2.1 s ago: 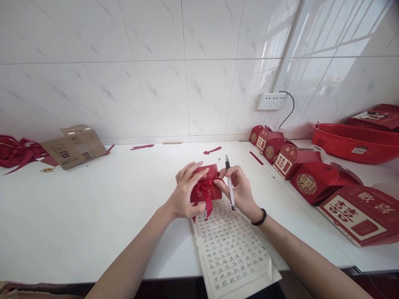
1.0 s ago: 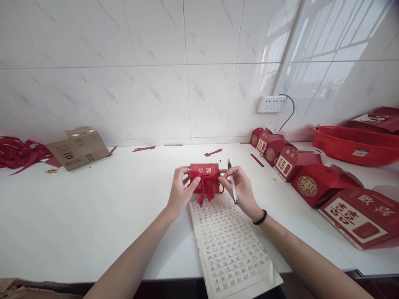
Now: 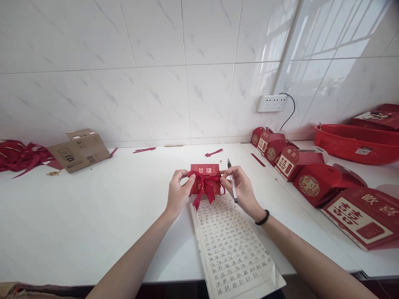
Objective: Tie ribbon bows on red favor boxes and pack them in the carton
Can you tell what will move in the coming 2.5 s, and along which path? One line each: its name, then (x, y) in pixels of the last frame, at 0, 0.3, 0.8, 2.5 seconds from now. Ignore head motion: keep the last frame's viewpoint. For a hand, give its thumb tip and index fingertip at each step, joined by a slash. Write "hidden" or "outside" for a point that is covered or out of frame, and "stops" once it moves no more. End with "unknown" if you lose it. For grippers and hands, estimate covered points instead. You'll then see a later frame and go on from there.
red favor box with gold characters and bow: (205, 179) (205, 178) (205, 179) outside
black and clear pen: (233, 182) (233, 180) (234, 181) (191, 230)
left hand: (194, 174)/(193, 176) (206, 188)/(206, 189) (197, 177)/(196, 183) unknown
right hand: (222, 177)/(227, 175) (222, 175)/(226, 174) (223, 175)/(227, 175) (169, 251)/(174, 227)

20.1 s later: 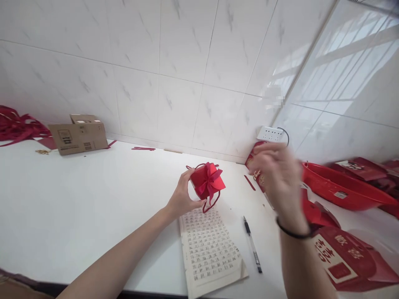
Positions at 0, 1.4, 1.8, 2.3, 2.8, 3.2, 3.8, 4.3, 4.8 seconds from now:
red favor box with gold emblem and bow: (207, 181) (203, 190) (203, 190) stops
left hand: (204, 199)/(196, 170) (199, 187)/(200, 187) (199, 187)/(202, 187) (203, 189)/(203, 190) stops
right hand: (244, 160)/(240, 156) (212, 189)/(213, 185) (212, 197)/(217, 199) (215, 208)/(215, 211) (194, 221)/(196, 231) (189, 212)/(196, 230) (184, 218)/(186, 235) (200, 205)/(204, 222) (211, 208)/(222, 214)

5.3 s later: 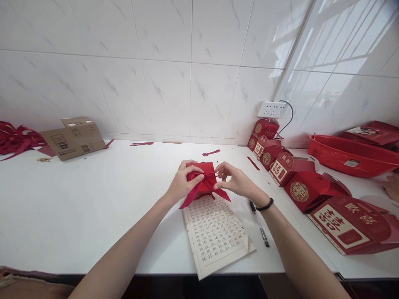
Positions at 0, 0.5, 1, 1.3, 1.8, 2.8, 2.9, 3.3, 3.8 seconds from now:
left hand: (203, 175)/(203, 174) (203, 176)/(201, 177) (197, 170)/(190, 166) (194, 169)/(189, 178) (191, 168)/(188, 177) (186, 168)/(188, 176) (187, 167)/(187, 176) (207, 186)/(202, 166) (206, 194)/(204, 165)
right hand: (212, 185)/(217, 175) (212, 174)/(213, 171) (214, 174)/(220, 181) (213, 174)/(221, 182) (211, 175)/(218, 183) (215, 177)/(222, 181) (214, 177)/(222, 182) (213, 178)/(217, 184) (227, 178)/(241, 186)

